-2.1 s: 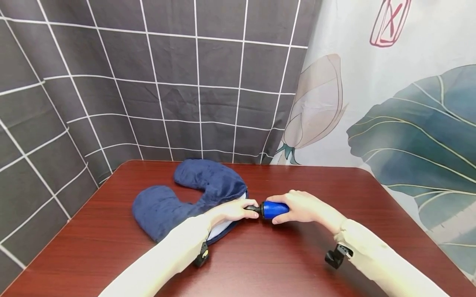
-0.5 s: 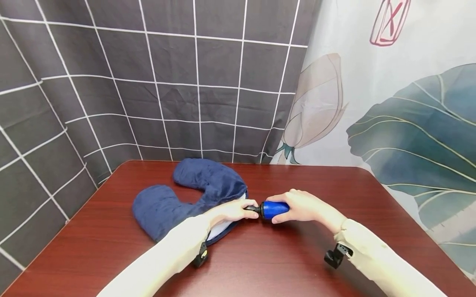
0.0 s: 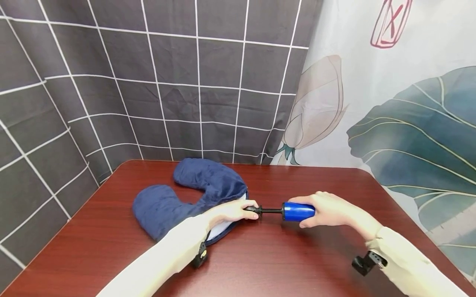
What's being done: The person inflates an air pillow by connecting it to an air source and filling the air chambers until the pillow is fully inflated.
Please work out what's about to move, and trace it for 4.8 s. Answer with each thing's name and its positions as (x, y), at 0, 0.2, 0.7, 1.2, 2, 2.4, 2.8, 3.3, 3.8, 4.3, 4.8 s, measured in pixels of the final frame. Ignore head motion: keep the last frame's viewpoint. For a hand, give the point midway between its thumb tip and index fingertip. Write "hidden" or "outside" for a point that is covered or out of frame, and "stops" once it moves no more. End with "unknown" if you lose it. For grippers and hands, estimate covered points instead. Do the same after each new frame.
blue hand air pump: (292, 212) (304, 212) (299, 212) (274, 211) (304, 214) (301, 213) (280, 211) (278, 211) (307, 212) (296, 211) (275, 211)
right hand: (298, 216) (311, 216) (305, 215) (276, 215) (310, 217) (307, 216) (280, 215) (279, 215) (313, 217) (300, 214) (273, 214)

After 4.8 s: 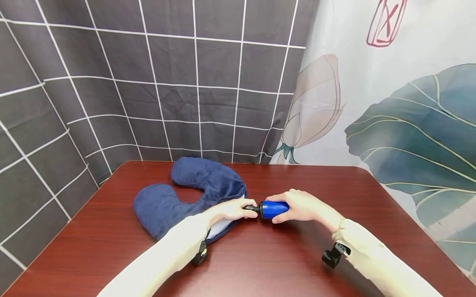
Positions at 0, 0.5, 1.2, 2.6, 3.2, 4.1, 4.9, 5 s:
blue hand air pump: (274, 210) (287, 211) (303, 210) (303, 212) (292, 209) (285, 212) (293, 210) (287, 209)
right hand: (273, 213) (291, 213) (308, 213) (310, 214) (295, 212) (288, 215) (296, 212) (289, 212)

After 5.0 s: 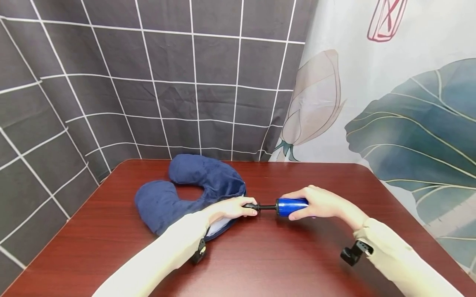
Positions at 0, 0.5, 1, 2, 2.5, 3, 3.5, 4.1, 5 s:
blue hand air pump: (286, 207) (274, 209) (296, 210) (274, 209) (283, 209) (308, 210) (288, 208) (276, 209) (304, 210)
right hand: (288, 210) (273, 212) (301, 213) (272, 212) (285, 212) (315, 213) (289, 211) (274, 212) (310, 213)

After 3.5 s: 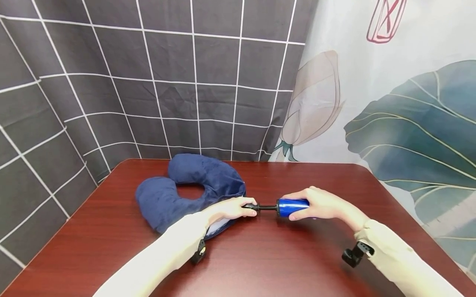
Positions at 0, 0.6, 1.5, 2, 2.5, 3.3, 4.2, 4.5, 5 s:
blue hand air pump: (287, 208) (275, 209) (304, 210) (279, 209) (277, 209) (308, 210) (276, 206) (284, 205) (310, 208)
right hand: (289, 210) (273, 212) (310, 213) (277, 212) (276, 212) (316, 212) (274, 209) (288, 207) (319, 210)

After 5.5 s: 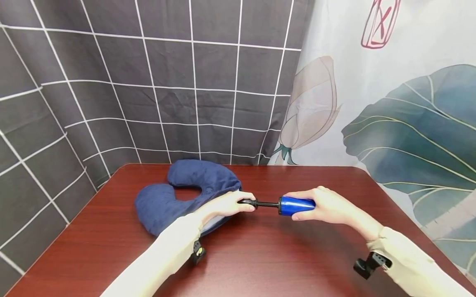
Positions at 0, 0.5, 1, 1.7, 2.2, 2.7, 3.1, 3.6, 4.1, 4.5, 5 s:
blue hand air pump: (290, 206) (273, 205) (292, 206) (293, 205) (272, 204) (288, 203) (305, 204) (285, 204) (270, 202) (282, 201) (298, 207)
right hand: (292, 208) (271, 207) (298, 209) (297, 208) (270, 207) (291, 206) (312, 207) (287, 206) (269, 205) (284, 204) (305, 210)

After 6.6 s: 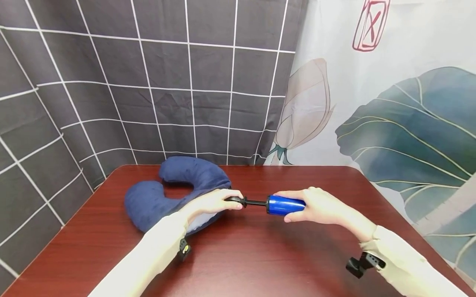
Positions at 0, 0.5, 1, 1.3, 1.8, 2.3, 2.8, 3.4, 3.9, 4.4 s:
blue hand air pump: (279, 205) (294, 205) (271, 203) (261, 203) (278, 202) (296, 201) (276, 200) (263, 199) (287, 202) (286, 199)
right hand: (284, 209) (301, 209) (273, 206) (260, 205) (282, 204) (304, 205) (278, 203) (263, 202) (292, 204) (289, 201)

